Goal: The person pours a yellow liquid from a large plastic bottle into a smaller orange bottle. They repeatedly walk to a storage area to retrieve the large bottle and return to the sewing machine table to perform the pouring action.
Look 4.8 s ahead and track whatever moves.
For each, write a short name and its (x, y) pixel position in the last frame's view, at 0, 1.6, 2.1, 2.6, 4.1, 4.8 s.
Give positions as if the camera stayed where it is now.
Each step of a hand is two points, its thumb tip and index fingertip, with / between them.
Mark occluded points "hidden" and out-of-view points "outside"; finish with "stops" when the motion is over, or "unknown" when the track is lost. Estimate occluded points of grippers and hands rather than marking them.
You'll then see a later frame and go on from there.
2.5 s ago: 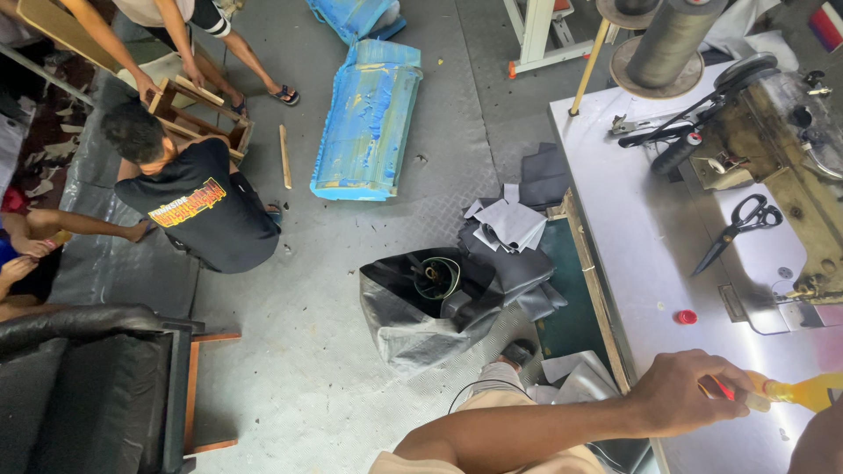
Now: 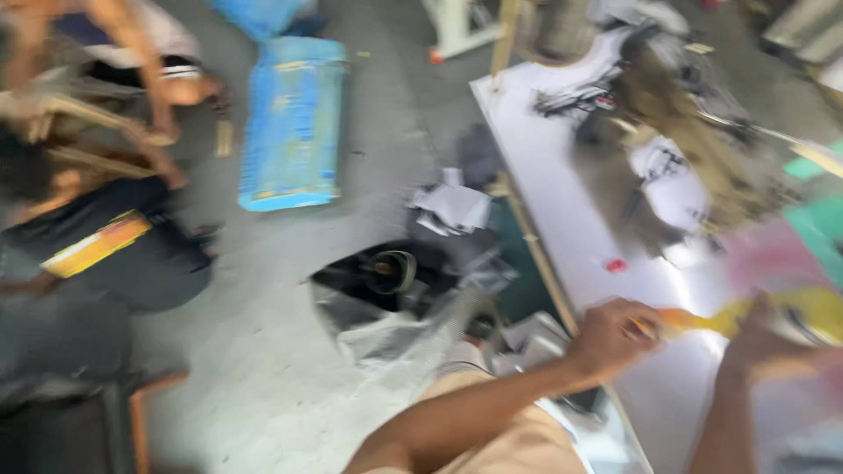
large yellow bottle with white label: (777, 316) hidden hidden (729, 307) (783, 300) (780, 297)
small translucent bottle cap: hidden (677, 336) (682, 337) (682, 336) (666, 352) hidden

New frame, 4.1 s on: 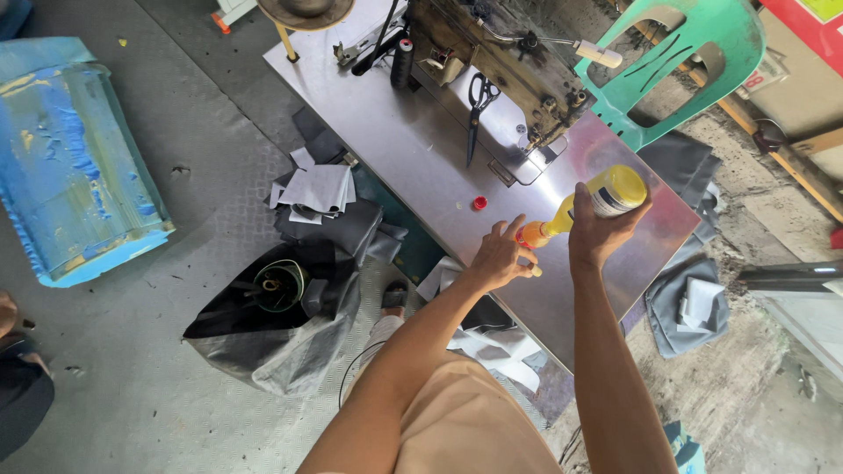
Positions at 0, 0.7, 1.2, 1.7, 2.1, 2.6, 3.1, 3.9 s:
left hand: (531, 278)/(533, 265) (533, 264)/(532, 258) stops
right hand: (580, 187)/(635, 179) (580, 185)/(630, 181) (584, 189)/(640, 181) (603, 187)/(652, 187) (587, 190)/(644, 183) (587, 194)/(643, 187) (583, 193)/(643, 184) (579, 193)/(633, 182)

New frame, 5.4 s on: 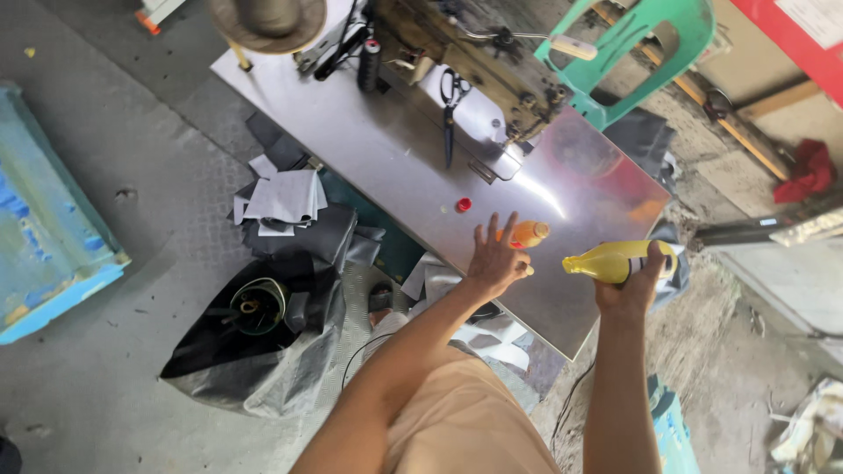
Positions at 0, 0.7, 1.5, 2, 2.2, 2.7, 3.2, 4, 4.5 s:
large yellow bottle with white label: (622, 262) (599, 286) (573, 293) (437, 370) outside outside outside outside outside
small translucent bottle cap: (528, 271) (562, 281) (548, 317) (448, 434) hidden hidden hidden hidden hidden
left hand: (527, 271)/(526, 262) (562, 289)/(559, 276) (547, 324)/(539, 309) outside outside outside outside outside outside
right hand: (660, 246)/(633, 241) (643, 275)/(611, 265) (610, 284)/(581, 276) (437, 381)/(420, 396) outside outside outside outside outside

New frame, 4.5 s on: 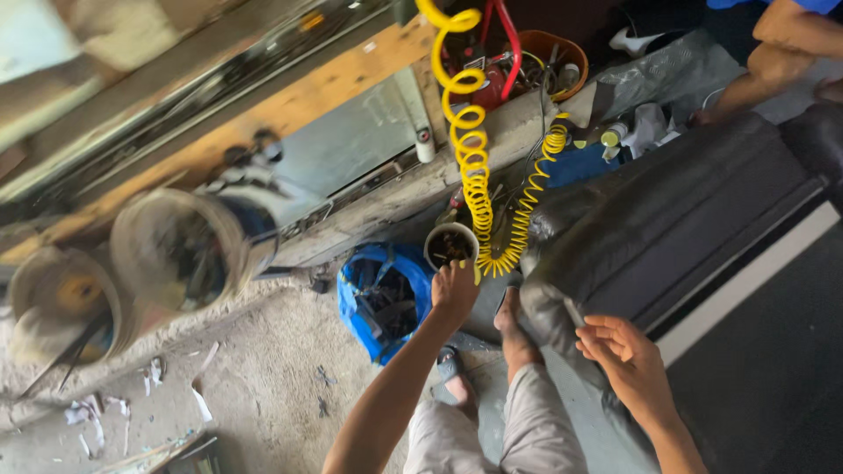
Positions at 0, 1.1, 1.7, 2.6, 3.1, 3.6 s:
large yellow bottle with white label: (472, 274) (489, 188) (489, 188) hidden hidden hidden
large bottle of amber-yellow liquid: hidden (602, 123) (600, 131) (705, 83) outside outside
small translucent bottle cap: hidden (587, 136) hidden hidden hidden outside
left hand: (472, 278)/(467, 266) (570, 178)/(566, 171) (593, 132)/(574, 137) (648, 135)/(657, 89) (619, 405)/(617, 384) outside
right hand: (587, 336)/(586, 321) (639, 212)/(635, 194) (619, 216)/(608, 207) (683, 120)/(705, 77) outside outside

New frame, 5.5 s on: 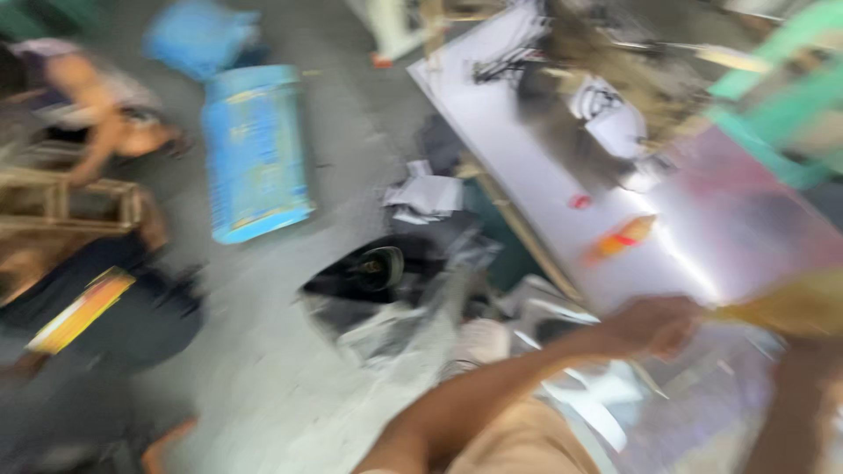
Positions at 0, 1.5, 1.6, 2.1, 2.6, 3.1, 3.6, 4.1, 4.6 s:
large bottle of amber-yellow liquid: (784, 311) (784, 211) (782, 210) (786, 218) (774, 218) (755, 205) (739, 200) (741, 198) (749, 193)
small translucent bottle cap: hidden (680, 209) (678, 207) (680, 213) (680, 201) (660, 174) (636, 175) stops
left hand: (693, 323)/(698, 336) (685, 198)/(663, 218) (685, 196)/(665, 221) (676, 201)/(661, 219) (674, 191)/(666, 211) (651, 165)/(649, 185) (626, 167)/(626, 185) (635, 175)/(631, 168) (629, 181)/(633, 168)
right hand: outside (826, 199)/(801, 209) (826, 200)/(801, 210) (825, 204)/(802, 216) (799, 205)/(792, 214) (756, 188)/(778, 201) (727, 186)/(761, 198) (725, 185)/(768, 192) (714, 181)/(767, 184)

